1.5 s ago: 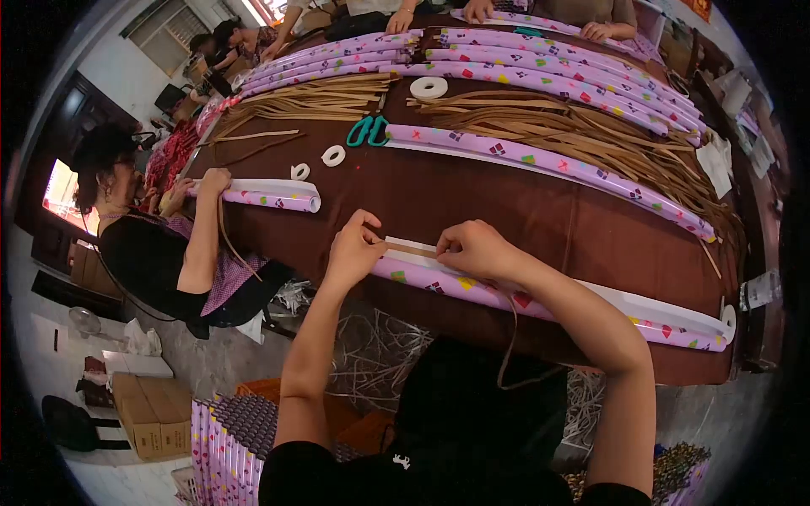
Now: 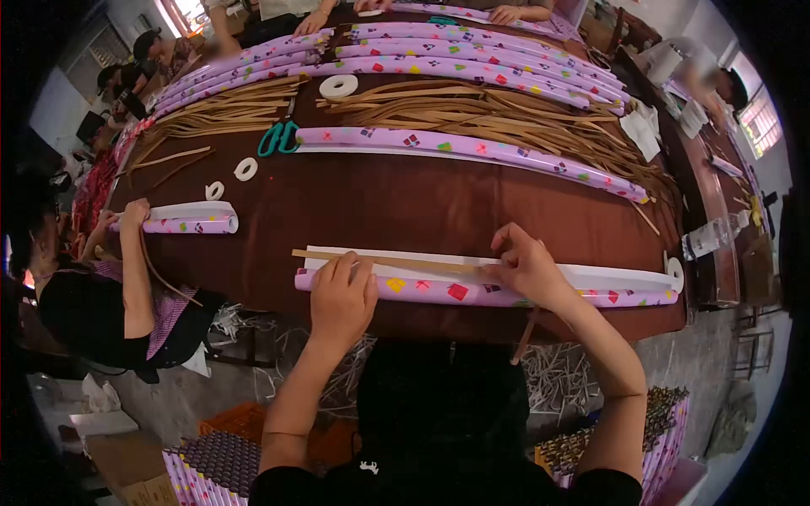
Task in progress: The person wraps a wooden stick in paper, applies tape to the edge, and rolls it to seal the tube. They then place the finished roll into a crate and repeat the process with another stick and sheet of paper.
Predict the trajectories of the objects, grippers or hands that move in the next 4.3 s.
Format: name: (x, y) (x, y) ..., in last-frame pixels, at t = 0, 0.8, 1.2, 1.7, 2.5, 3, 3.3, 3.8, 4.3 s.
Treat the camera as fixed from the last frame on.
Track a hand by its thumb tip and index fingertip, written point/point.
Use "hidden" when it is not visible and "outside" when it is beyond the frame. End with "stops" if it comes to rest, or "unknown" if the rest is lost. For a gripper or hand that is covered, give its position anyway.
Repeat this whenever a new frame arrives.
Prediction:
purple patterned wrapping paper sheet: (487, 285) (493, 285) (476, 285) (492, 284) (507, 286) (525, 291) (527, 300) (519, 300) (521, 299)
thin flat brown stick: (462, 268) (473, 267) (465, 264) (480, 266) (501, 270) (526, 276) (526, 282) stops
left hand: (371, 279)/(368, 261) (373, 280)/(367, 264) (418, 289)/(404, 267) (472, 296)/(462, 268) (471, 293)/(463, 269) (463, 298)/(458, 270) (442, 301)/(437, 275) stops
right hand: (486, 270)/(497, 248) (482, 268)/(497, 238) (485, 267)/(498, 237) (485, 265)/(498, 235) (510, 272)/(521, 244) (673, 298)/(672, 301) (666, 292)/(667, 295) (650, 287)/(656, 287) (648, 287)/(655, 287)

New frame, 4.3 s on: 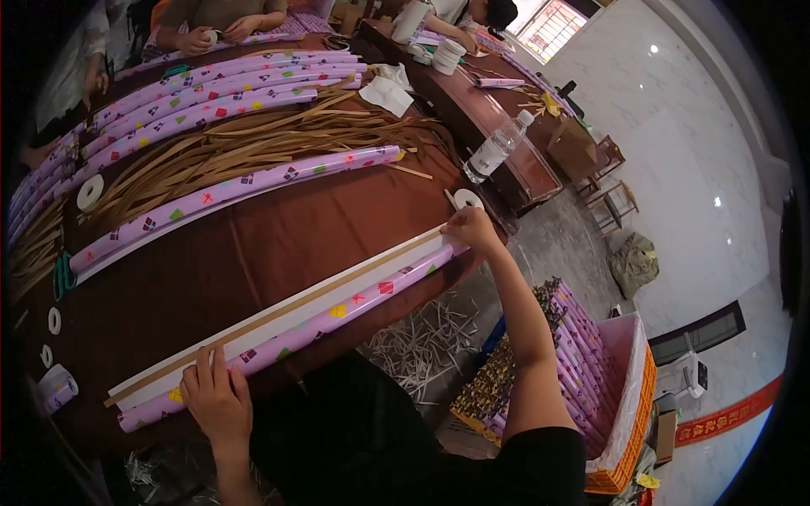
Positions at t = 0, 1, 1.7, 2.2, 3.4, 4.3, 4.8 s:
purple patterned wrapping paper sheet: (308, 319) (313, 313) (318, 315) (318, 314) (318, 317) (228, 338) (256, 330)
thin flat brown stick: (299, 304) (305, 297) (311, 297) (311, 297) (312, 298) (215, 326) (246, 321)
left hand: (231, 370)/(215, 348) (234, 372)/(216, 353) (234, 371)/(217, 352) (234, 371)/(216, 352) (234, 372)/(216, 355) (246, 367)/(219, 347) (246, 370)/(235, 368)
right hand: (443, 231)/(452, 226) (461, 222)/(462, 216) (459, 226)/(460, 220) (460, 223)/(457, 220) (464, 220)/(464, 219) (316, 312)/(311, 294) (329, 299)/(324, 283)

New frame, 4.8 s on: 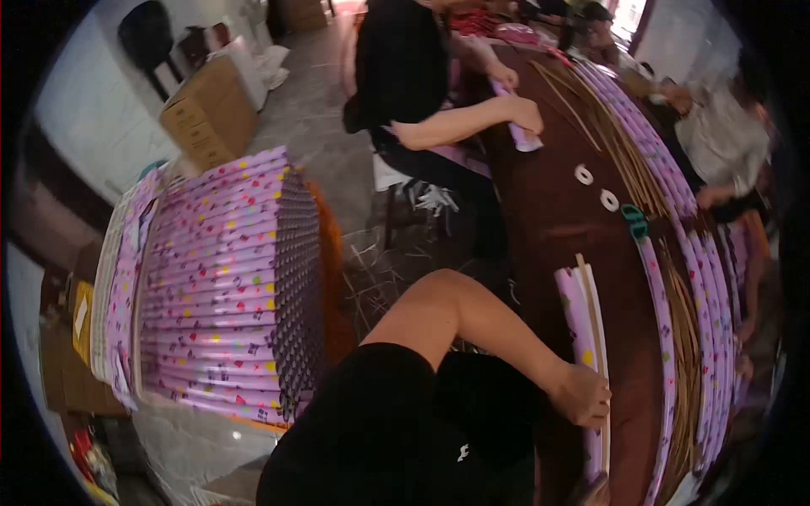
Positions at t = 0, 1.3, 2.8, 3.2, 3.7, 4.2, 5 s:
purple patterned wrapping paper sheet: (595, 424) (590, 448) (586, 429) (581, 456) (578, 481) (587, 484) (595, 470)
thin flat brown stick: (604, 417) (603, 441) hidden hidden hidden hidden hidden
left hand: (587, 419)/(592, 410) (571, 416)/(593, 413) (582, 429)/(602, 437) (573, 416)/(596, 427) (575, 402)/(596, 422) (587, 408)/(603, 427) (593, 391)/(611, 410)
right hand: (583, 474)/(598, 472) (590, 471)/(612, 460) (585, 484)/(592, 467) (564, 488)/(588, 471) (567, 476)/(591, 469) outside outside

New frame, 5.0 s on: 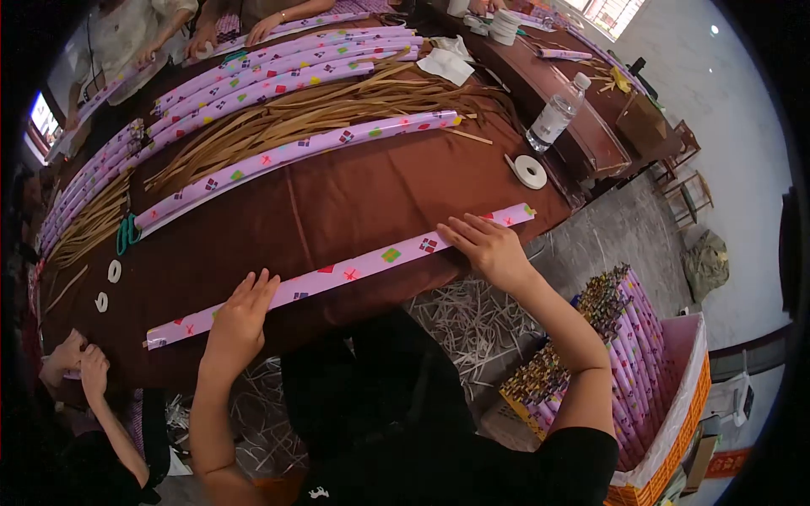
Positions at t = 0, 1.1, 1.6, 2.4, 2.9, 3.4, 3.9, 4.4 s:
purple patterned wrapping paper sheet: (354, 269) (343, 271) (345, 268) (356, 263) (361, 256) (358, 257) (353, 258) (312, 273)
left hand: (252, 313)/(273, 277) (253, 310)/(271, 272) (291, 296)/(269, 261) (348, 260)/(321, 229) (344, 253)/(317, 222) unknown
right hand: (465, 249)/(443, 223) (451, 254)/(422, 236) (449, 252)/(421, 234) (386, 268)/(383, 220) (408, 264)/(419, 213) (445, 239)/(483, 194) (467, 245)/(495, 200) (420, 221)/(432, 194)

